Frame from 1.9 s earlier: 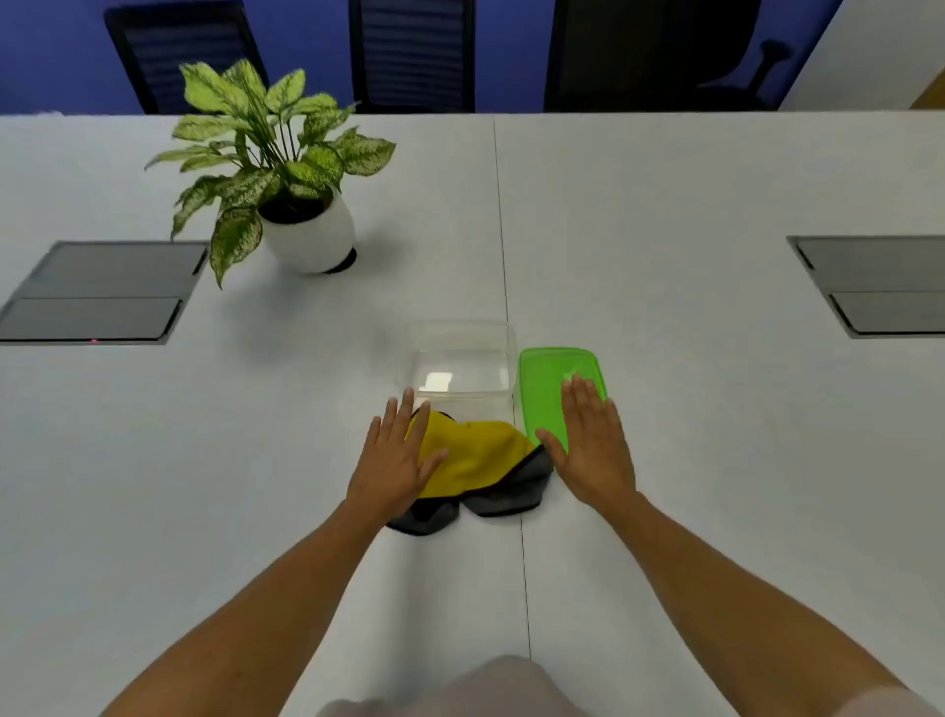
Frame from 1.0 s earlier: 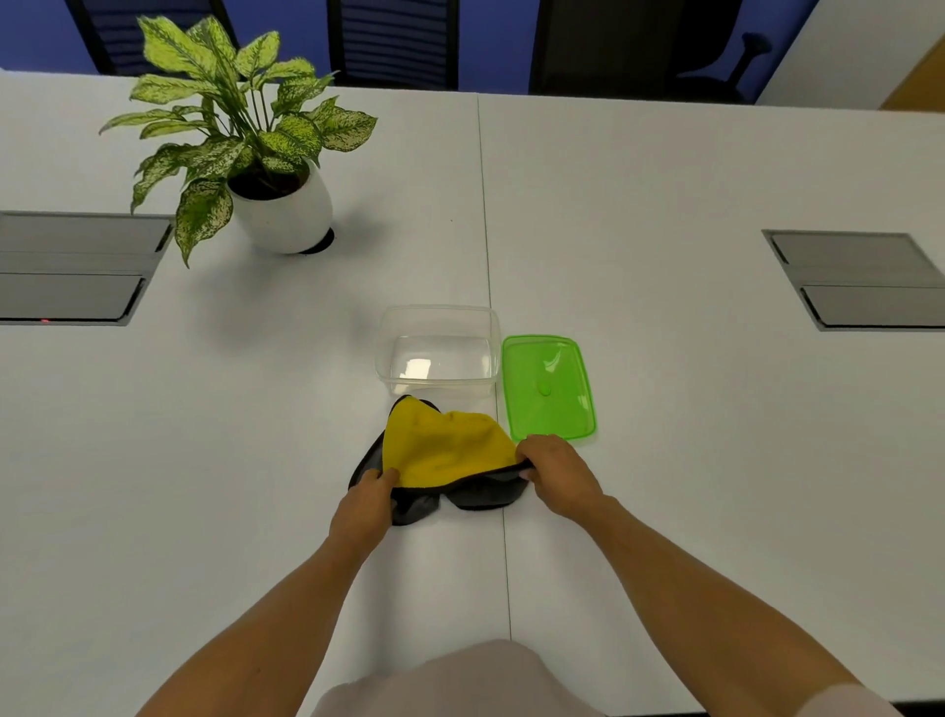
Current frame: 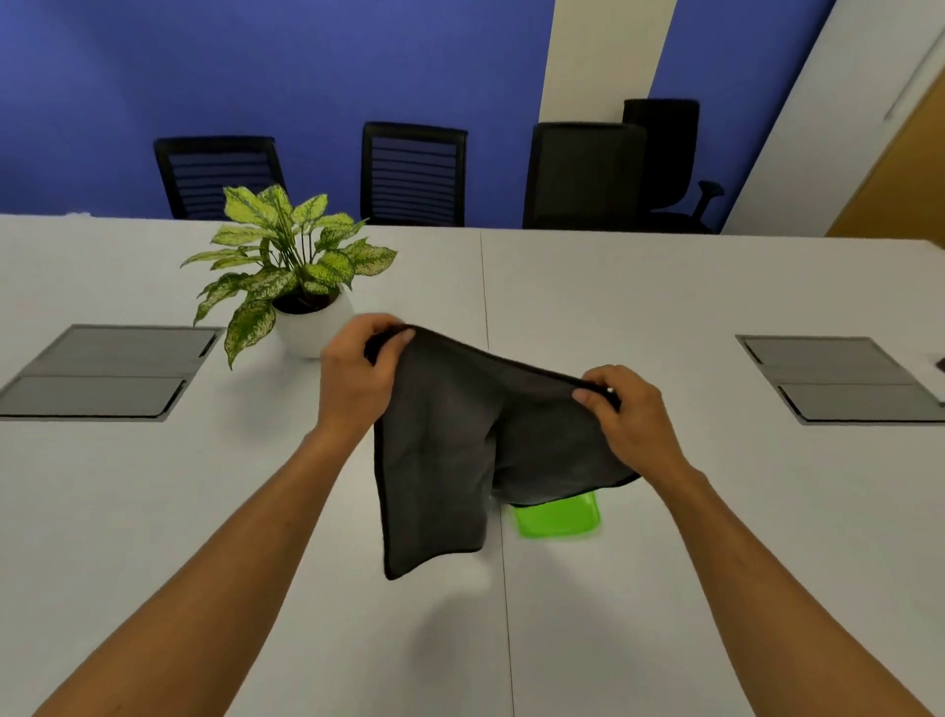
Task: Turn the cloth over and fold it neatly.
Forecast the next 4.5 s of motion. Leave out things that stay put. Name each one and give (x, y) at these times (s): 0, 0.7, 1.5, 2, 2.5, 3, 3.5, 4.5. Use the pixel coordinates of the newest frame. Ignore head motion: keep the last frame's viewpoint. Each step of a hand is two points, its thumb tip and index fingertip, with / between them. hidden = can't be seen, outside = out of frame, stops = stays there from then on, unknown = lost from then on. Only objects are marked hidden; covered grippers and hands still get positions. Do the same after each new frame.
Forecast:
yellow and grey cloth: (480, 436) (511, 387) (544, 363) (531, 337) (509, 384) (519, 360) (495, 376) (516, 352)
left hand: (405, 331)/(403, 324) (556, 227)/(557, 168) (431, 307)/(413, 298) (382, 226)/(369, 243) (372, 219)/(368, 220) (500, 220)/(522, 212) (519, 242)/(517, 231) (460, 246)/(445, 222)
right hand: (580, 391)/(581, 385) (546, 219)/(550, 211) (714, 164)/(702, 172) (719, 202)/(715, 197) (674, 222)/(674, 226) (534, 202)/(523, 199) (516, 236)/(515, 225) (620, 258)/(613, 255)

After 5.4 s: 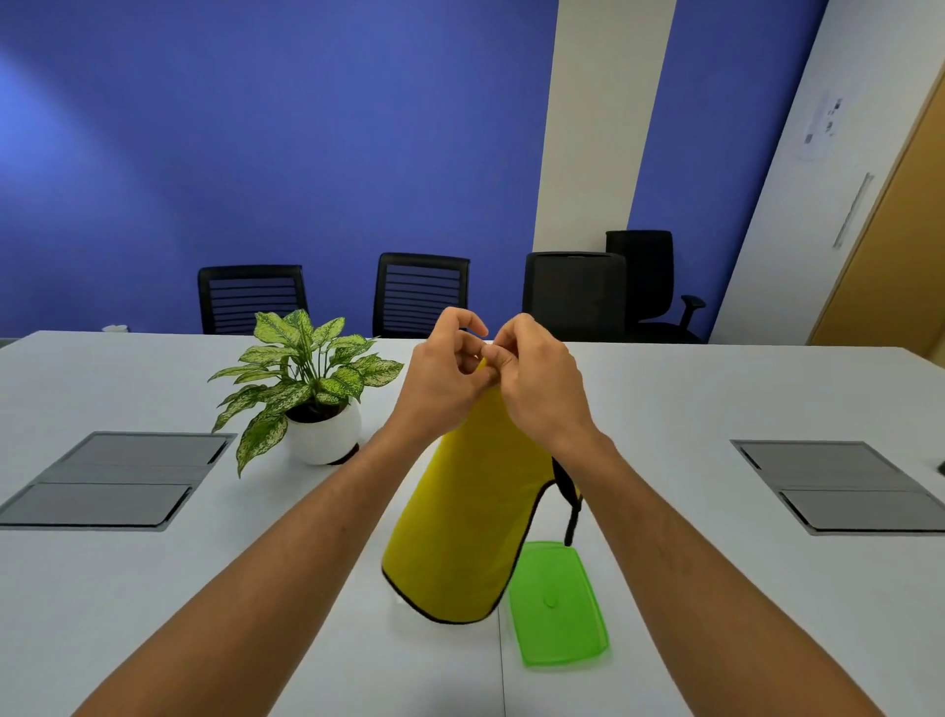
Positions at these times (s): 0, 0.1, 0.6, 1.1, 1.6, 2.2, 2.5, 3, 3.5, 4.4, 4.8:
yellow and grey cloth: (475, 495) (481, 496) (537, 469) (512, 448) (486, 470) (489, 492) (498, 490) (492, 488) (504, 464) (487, 470) (492, 476)
left hand: (500, 364)/(487, 337) (506, 380)/(492, 360) (431, 490)/(423, 497) (365, 414)/(362, 418) (378, 388)/(366, 398) (477, 389)/(494, 389) (485, 405)/(494, 392) (489, 397)/(487, 384) (461, 431)/(451, 428) (446, 396)/(411, 362) (445, 459)/(441, 431)
right hand: (487, 340)/(497, 351) (502, 327)/(511, 341) (630, 329)/(630, 339) (673, 371)/(666, 374) (612, 400)/(612, 404) (495, 383)/(500, 380) (499, 388)/(503, 380) (487, 396)/(489, 383) (557, 394)/(551, 381) (539, 442)/(534, 421) (542, 466)/(533, 442)

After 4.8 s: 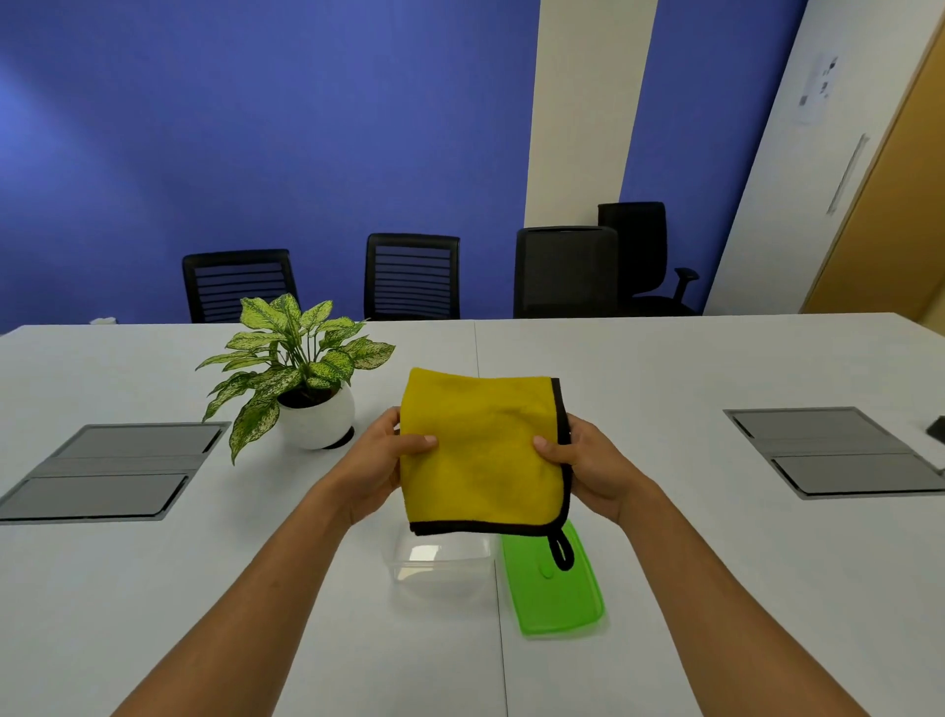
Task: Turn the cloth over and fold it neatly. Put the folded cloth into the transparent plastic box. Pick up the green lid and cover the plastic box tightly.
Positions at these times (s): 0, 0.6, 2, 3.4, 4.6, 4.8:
yellow and grey cloth: (483, 452) (488, 466) (444, 511) (437, 524) stops
green plastic lid: (552, 579) (552, 579) (552, 579) (550, 575) (450, 519) (446, 534)
left hand: (435, 437)/(431, 410) (408, 455)/(419, 458) (415, 493)/(414, 487) (389, 520)/(385, 516) (393, 532)/(396, 525) (391, 534)/(397, 524)
right hand: (532, 441)/(523, 418) (567, 463)/(551, 450) (481, 516)/(471, 508) (557, 560)/(592, 545) (476, 547)/(451, 506) (448, 571)/(444, 526)

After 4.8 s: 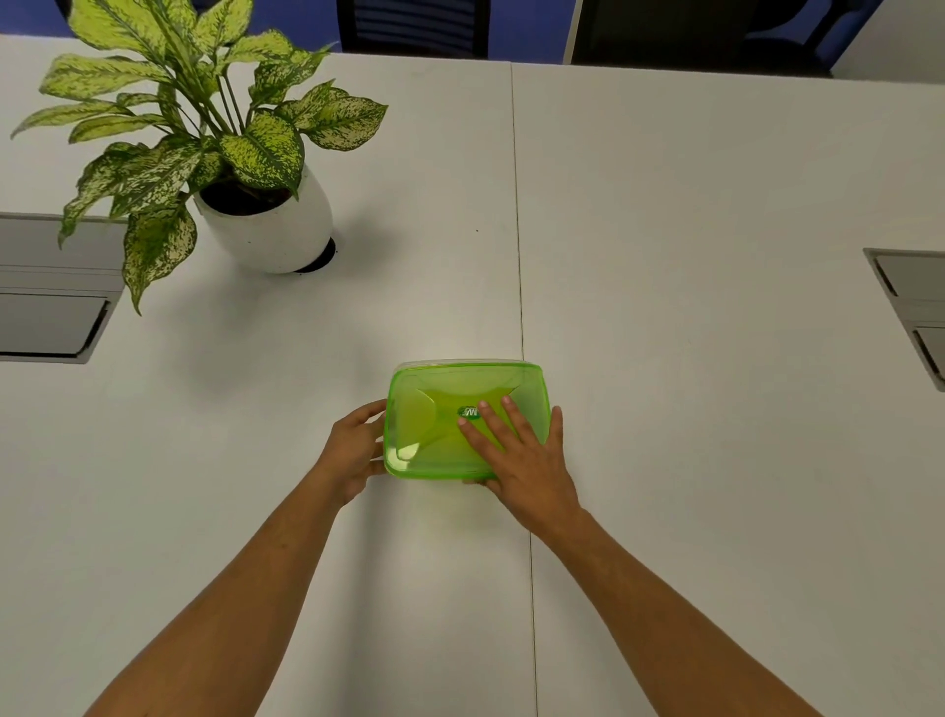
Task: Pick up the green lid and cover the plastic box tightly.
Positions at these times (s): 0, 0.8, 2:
left hand: (392, 421)/(399, 405) (397, 388)/(400, 405) (399, 383)/(403, 355)
right hand: (470, 483)/(466, 421) (456, 470)/(466, 405) (521, 387)/(535, 356)

